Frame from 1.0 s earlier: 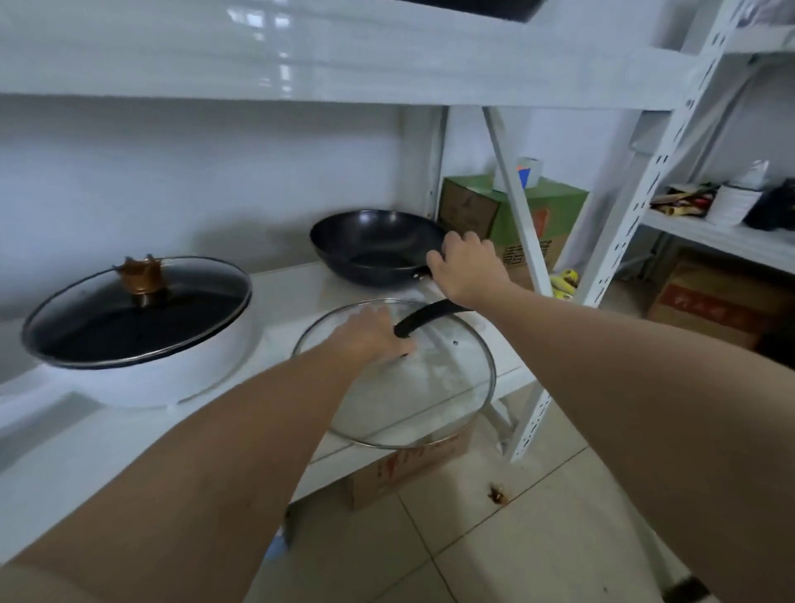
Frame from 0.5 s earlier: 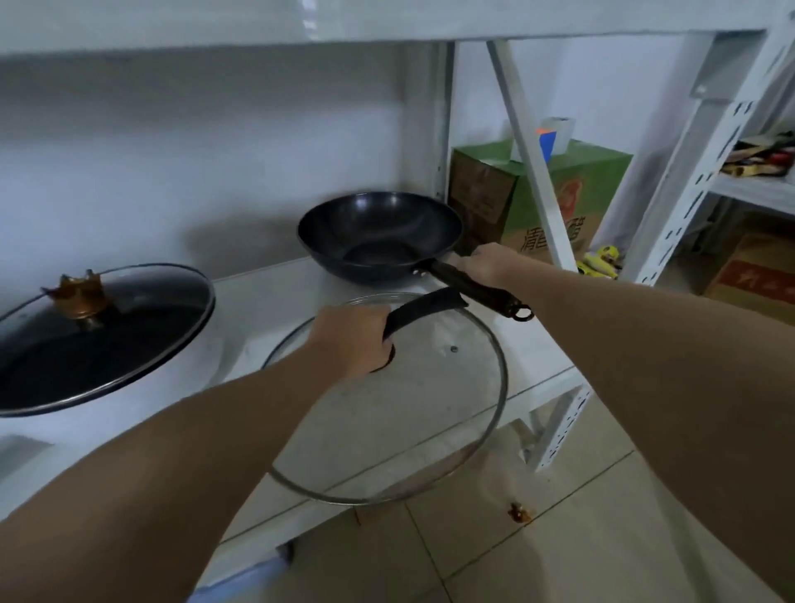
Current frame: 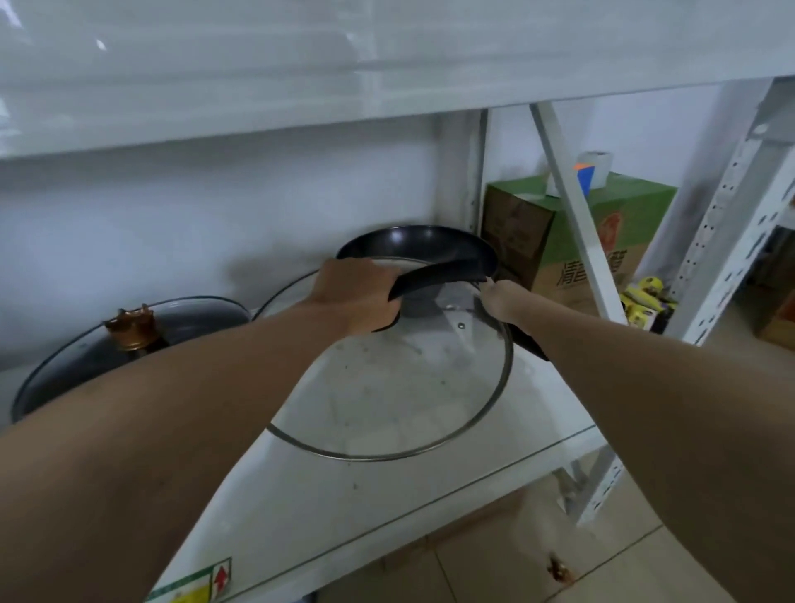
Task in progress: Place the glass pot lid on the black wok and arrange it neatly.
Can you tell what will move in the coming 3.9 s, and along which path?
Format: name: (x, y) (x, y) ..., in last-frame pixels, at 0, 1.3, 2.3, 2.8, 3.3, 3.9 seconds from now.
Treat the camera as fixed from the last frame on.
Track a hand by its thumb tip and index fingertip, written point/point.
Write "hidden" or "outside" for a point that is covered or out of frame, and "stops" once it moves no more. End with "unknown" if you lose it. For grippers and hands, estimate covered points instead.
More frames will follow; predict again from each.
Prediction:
glass lid with black handle: (380, 356) (411, 307) (405, 315) stops
black wok: (417, 266) (413, 324) (406, 329) stops
left hand: (392, 283)/(395, 288) (428, 263)/(402, 261) (419, 269)/(405, 263) (419, 270)/(409, 266) (426, 266)/(397, 258) (411, 259)/(402, 253)
right hand: (483, 284)/(487, 299) (522, 333)/(529, 331) (517, 331)/(511, 290) (515, 332)/(511, 288) (496, 333)/(508, 307) (454, 281)/(462, 272)

